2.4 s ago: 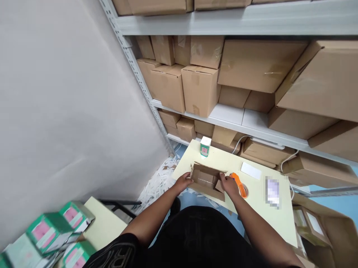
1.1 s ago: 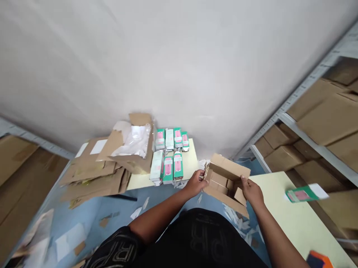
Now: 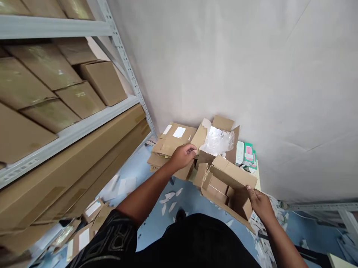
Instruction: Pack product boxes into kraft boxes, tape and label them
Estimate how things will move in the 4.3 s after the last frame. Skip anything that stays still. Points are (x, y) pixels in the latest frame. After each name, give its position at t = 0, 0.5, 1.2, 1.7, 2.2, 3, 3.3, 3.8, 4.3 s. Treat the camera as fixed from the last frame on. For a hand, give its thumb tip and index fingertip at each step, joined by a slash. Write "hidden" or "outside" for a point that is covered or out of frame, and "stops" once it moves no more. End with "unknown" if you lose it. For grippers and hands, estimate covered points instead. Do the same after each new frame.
small kraft box: (228, 190) (225, 187) (225, 185) (224, 183) (226, 192) outside outside outside outside
crumpled clear plastic padding: hidden hidden (216, 135) (216, 120) (216, 187) outside outside outside outside
left hand: (196, 151)/(198, 150) (220, 141)/(220, 136) (212, 139)/(213, 136) (214, 119)/(212, 113) (221, 186)/(226, 185) outside/(355, 267) outside outside outside
right hand: (248, 187)/(248, 200) (245, 186)/(242, 197) (246, 182)/(244, 194) (245, 185)/(244, 198) (247, 193)/(247, 208) outside outside outside outside

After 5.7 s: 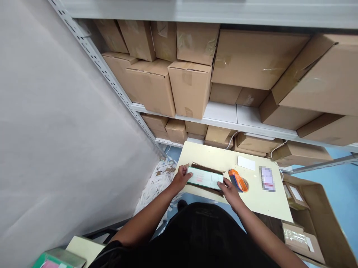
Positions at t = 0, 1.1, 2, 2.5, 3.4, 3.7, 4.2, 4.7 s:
small kraft box: (205, 181) (209, 178) (210, 180) (210, 185) outside outside outside outside
green and white product box: (205, 179) (209, 180) (209, 180) (210, 188) outside outside outside outside
left hand: (192, 173)/(186, 172) (195, 181)/(194, 176) (194, 181)/(194, 178) (193, 198)/(195, 199) outside unknown
right hand: (219, 182)/(218, 181) (221, 181)/(223, 180) (222, 176)/(226, 171) (222, 170)/(226, 176) outside outside outside outside

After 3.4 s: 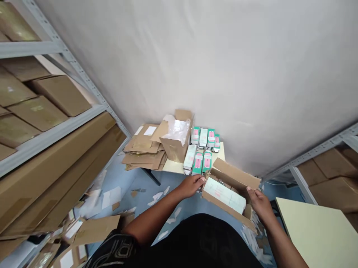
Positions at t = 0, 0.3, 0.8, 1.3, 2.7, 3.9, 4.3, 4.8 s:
small kraft box: (230, 194) (211, 176) (206, 160) (206, 156) (320, 253) (356, 249) (355, 253) (354, 247)
green and white product box: (225, 196) (201, 177) (202, 155) (199, 151) outside outside stops
clear plastic air cushion: hidden hidden (177, 122) (173, 100) outside outside outside outside
left hand: (205, 179)/(206, 182) (173, 153)/(174, 155) (175, 132)/(177, 128) (170, 116)/(172, 118) (330, 264)/(319, 252) (355, 258)/(352, 260) (357, 253)/(354, 252) (334, 219)/(338, 215)
right hand: (248, 187)/(244, 189) (225, 170)/(224, 173) (218, 151)/(217, 156) (218, 149)/(217, 154) outside outside outside outside

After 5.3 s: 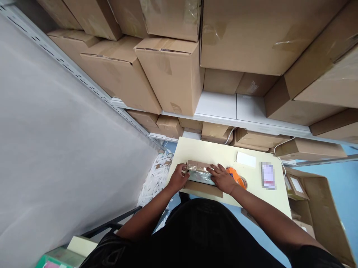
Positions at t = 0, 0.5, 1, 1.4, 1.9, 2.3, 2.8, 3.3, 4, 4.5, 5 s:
small kraft box: (201, 177) (202, 174) (204, 174) (203, 174) (204, 173) (205, 176) (205, 178) (206, 176) (209, 177) stops
left hand: (189, 174)/(188, 166) (191, 186)/(192, 172) (194, 173)/(185, 161) (188, 171)/(183, 161) (189, 169)/(186, 162) (191, 180)/(188, 161) (194, 179)/(192, 165) (192, 175)/(189, 167) (199, 188)/(202, 180) (198, 180)/(199, 167) (195, 179)/(199, 172)
right hand: (213, 178)/(208, 178) (215, 180)/(213, 181) (219, 183)/(215, 179) (216, 180)/(214, 178) (218, 180)/(217, 170) (220, 174)/(218, 169) (222, 181)/(215, 180) (219, 181)/(214, 165) (236, 179)/(233, 179) (226, 183)/(226, 179) (220, 182)/(226, 173)

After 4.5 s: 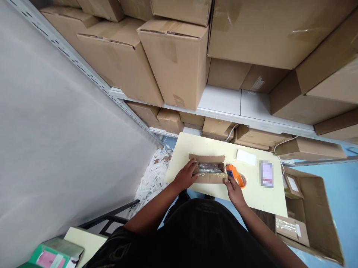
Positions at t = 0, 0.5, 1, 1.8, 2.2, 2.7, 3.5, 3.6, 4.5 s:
small kraft box: (209, 169) (209, 172) (208, 173) (203, 179) (203, 179) (203, 179) (206, 177) (208, 176) (210, 176)
orange and blue tape dispenser: (235, 176) (235, 176) (237, 179) (186, 182) (185, 178) (195, 176) (203, 173) (206, 172) (220, 175)
left hand: (198, 175)/(199, 163) (194, 175)/(199, 168) (200, 176)/(203, 172) (191, 159)/(197, 162) (192, 161)/(195, 166) (178, 164)/(181, 168) (192, 174)/(193, 160) (193, 174)/(194, 159) (200, 174)/(198, 158)
right hand: (226, 180)/(225, 175) (219, 178)/(226, 170) (232, 182)/(234, 182) (205, 165)/(214, 172) (205, 166)/(214, 172) (211, 170)/(219, 175) (208, 166)/(214, 172) (208, 166)/(212, 171) (217, 167)/(223, 173)

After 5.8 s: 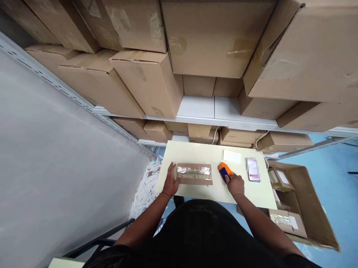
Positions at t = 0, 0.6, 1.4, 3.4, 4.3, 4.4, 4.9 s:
small kraft box: (194, 174) (194, 174) (198, 173) (195, 182) (196, 172) (195, 171) (191, 173)
orange and blue tape dispenser: (226, 173) (227, 174) (227, 180) (210, 192) (213, 209) (212, 202) (216, 179)
left hand: (179, 175)/(175, 164) (180, 165)/(179, 167) (211, 175)/(211, 172) (183, 201)/(185, 178) (201, 191)/(195, 171) (203, 189)/(193, 170) (192, 187)/(189, 168)
right hand: (227, 176)/(229, 179) (204, 167)/(208, 168) (231, 184)/(231, 189) (214, 186)/(207, 190) (216, 199)/(212, 208) (214, 191)/(209, 196) (216, 170)/(214, 176)

